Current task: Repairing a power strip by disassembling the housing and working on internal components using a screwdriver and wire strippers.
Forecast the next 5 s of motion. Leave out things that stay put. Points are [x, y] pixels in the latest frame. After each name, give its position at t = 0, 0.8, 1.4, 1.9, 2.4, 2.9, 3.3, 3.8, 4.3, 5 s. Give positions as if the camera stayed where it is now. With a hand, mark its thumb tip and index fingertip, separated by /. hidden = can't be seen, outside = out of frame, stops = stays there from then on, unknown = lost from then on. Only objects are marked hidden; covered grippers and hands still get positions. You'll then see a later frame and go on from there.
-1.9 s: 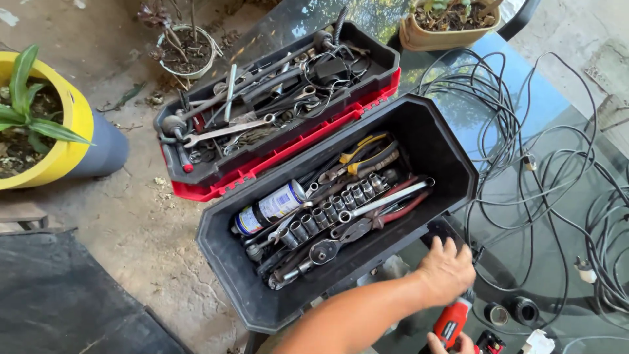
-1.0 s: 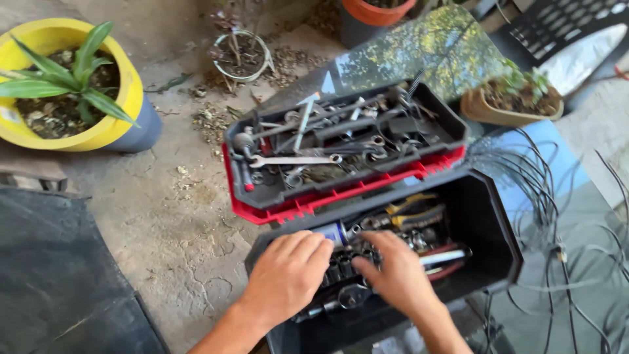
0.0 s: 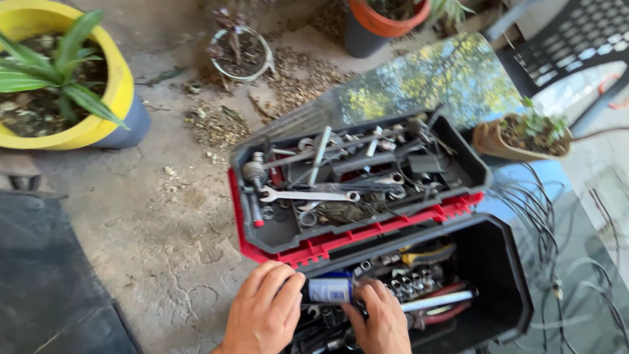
blue and white spray can: [324, 289] [315, 280] stops
long offset ring wrench: [432, 302] [432, 302] [405, 309] [430, 314] [394, 266] [411, 257] stops
red-handled pliers: [432, 313] [432, 313] [420, 320] [433, 306] [408, 267] [402, 257] stops
rail of chrome sockets: [405, 287] [405, 287] [405, 287] [405, 287] [405, 287] [405, 287] [387, 295] [386, 292] [386, 297] [378, 291]
yellow-handled screwdriver: hidden hidden hidden hidden hidden hidden hidden hidden [417, 303] outside
left hand: [298, 289]/[301, 275] [323, 349]/[330, 346] [356, 320]/[369, 307] [328, 305]/[357, 287] [321, 345]/[328, 327] [325, 330]/[329, 324] [348, 323]/[355, 313] [345, 319]/[358, 307] [337, 316]/[355, 304] outside/[424, 349]
right hand: [344, 304]/[353, 294] [475, 284]/[472, 262] [436, 329]/[431, 284] [443, 305]/[458, 306] [431, 262]/[441, 254] [436, 308]/[445, 270] [430, 315]/[432, 285] [429, 320]/[432, 288] [436, 316]/[432, 300] outside

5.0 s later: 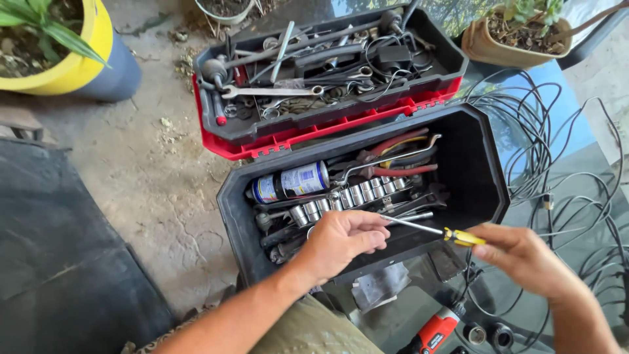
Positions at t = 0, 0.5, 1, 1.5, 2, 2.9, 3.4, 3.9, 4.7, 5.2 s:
yellow-handled screwdriver: [444, 233] [443, 280] [432, 343] outside outside outside outside outside outside outside
left hand: [384, 238]/[389, 225] [404, 262]/[410, 246] [445, 312]/[439, 318] outside outside outside outside outside outside outside
right hand: [472, 251]/[460, 243] [462, 302]/[444, 299] outside/[424, 347] outside outside outside outside outside outside outside

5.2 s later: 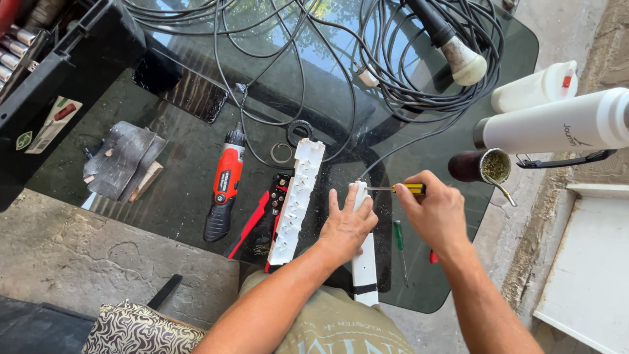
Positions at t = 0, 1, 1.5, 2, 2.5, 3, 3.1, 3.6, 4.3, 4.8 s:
yellow-handled screwdriver: [395, 189] [391, 188] [393, 190] [391, 189] [387, 192] [394, 190] [393, 191] [392, 194] [391, 192] [425, 198]
left hand: [358, 253]/[368, 219] [358, 254]/[374, 214] [359, 253]/[372, 211] [358, 254]/[373, 213] [360, 255]/[370, 216] [360, 255]/[370, 216] [360, 255]/[369, 217] [360, 255]/[370, 217] [360, 256]/[370, 217] [361, 199]/[365, 195]
right hand: [398, 188]/[407, 184] [387, 182]/[409, 181] [403, 192]/[403, 200] [391, 185]/[401, 185] [394, 190]/[394, 195] [394, 195]/[408, 191] [402, 195]/[404, 191] [397, 190]/[410, 194] [400, 190]/[401, 192] [439, 210]/[434, 198]

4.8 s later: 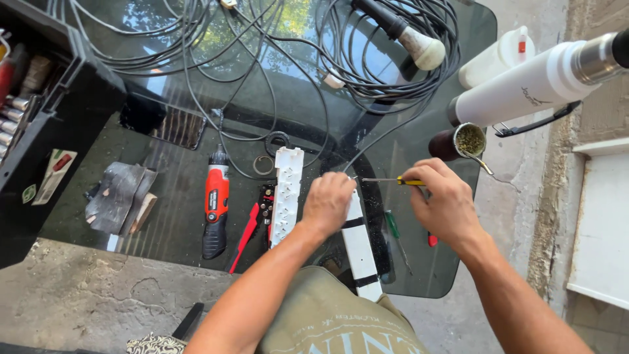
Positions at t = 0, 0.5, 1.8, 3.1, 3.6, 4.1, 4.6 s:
yellow-handled screwdriver: [397, 180] [383, 190] [355, 184] [345, 172] [345, 177] [345, 171] [347, 179]
left hand: [346, 194]/[349, 189] [340, 212]/[333, 186] [350, 213]/[339, 179] stops
right hand: [412, 189]/[405, 179] [390, 196]/[397, 187] [354, 190]/[366, 181] [349, 177]/[366, 177] [363, 185]/[359, 195] [354, 182]/[359, 182] [339, 190]/[363, 178]

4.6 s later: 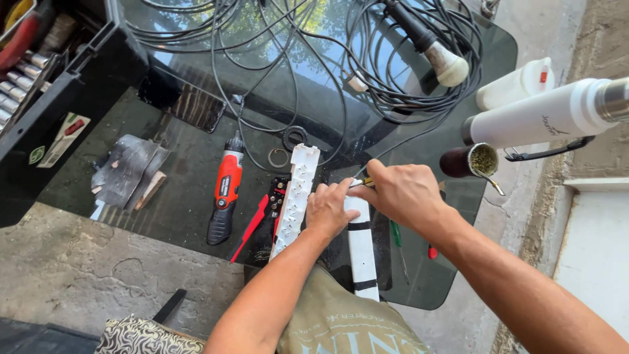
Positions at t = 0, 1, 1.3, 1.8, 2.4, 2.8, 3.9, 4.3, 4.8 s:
yellow-handled screwdriver: [365, 181] [361, 180] [365, 176] [361, 178] [364, 178] [355, 181] [418, 200] [426, 197] [426, 197]
white power strip body with cord: [362, 241] [362, 241] [361, 241] [362, 239] [361, 240] [360, 241] [359, 239] [368, 240] [355, 226]
left hand: [357, 216]/[350, 181] [357, 214]/[350, 181] [357, 214]/[349, 181] [358, 215]/[350, 181] [357, 215]/[350, 181] [357, 215]/[350, 181] [363, 186]/[360, 186] [364, 190]/[360, 169] [377, 219]/[350, 193]
right hand: [356, 191]/[381, 182] [369, 189]/[371, 190] [367, 179]/[388, 177] [371, 178]/[365, 173] [375, 183]/[367, 170] [362, 192]/[360, 196] [405, 218]/[415, 218] [402, 229]/[409, 231] [342, 273]/[354, 251]

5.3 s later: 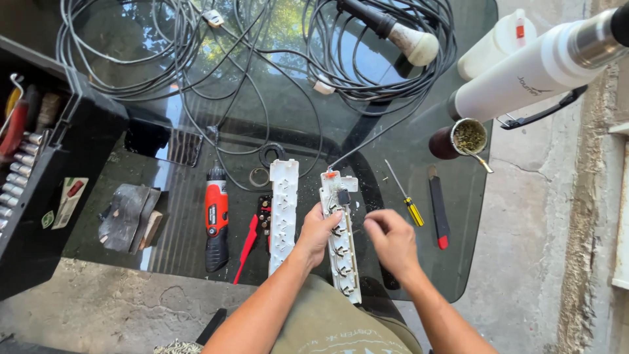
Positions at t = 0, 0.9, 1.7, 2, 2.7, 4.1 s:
white power strip body with cord: [341, 237] [343, 231] [350, 227] [351, 227] [351, 228] [330, 235]
small white plastic piece: [351, 184] [356, 181] [405, 171] stops
left hand: [342, 214]/[339, 203] [348, 215]/[345, 203] [359, 216]/[356, 203] [362, 216]/[359, 204] [360, 214]/[357, 200] [336, 219]/[334, 193]
right hand: [367, 223]/[365, 218] [354, 186]/[356, 177] [410, 183]/[417, 175] [420, 182]/[413, 183] [396, 184]/[392, 178] [410, 209]/[421, 205]

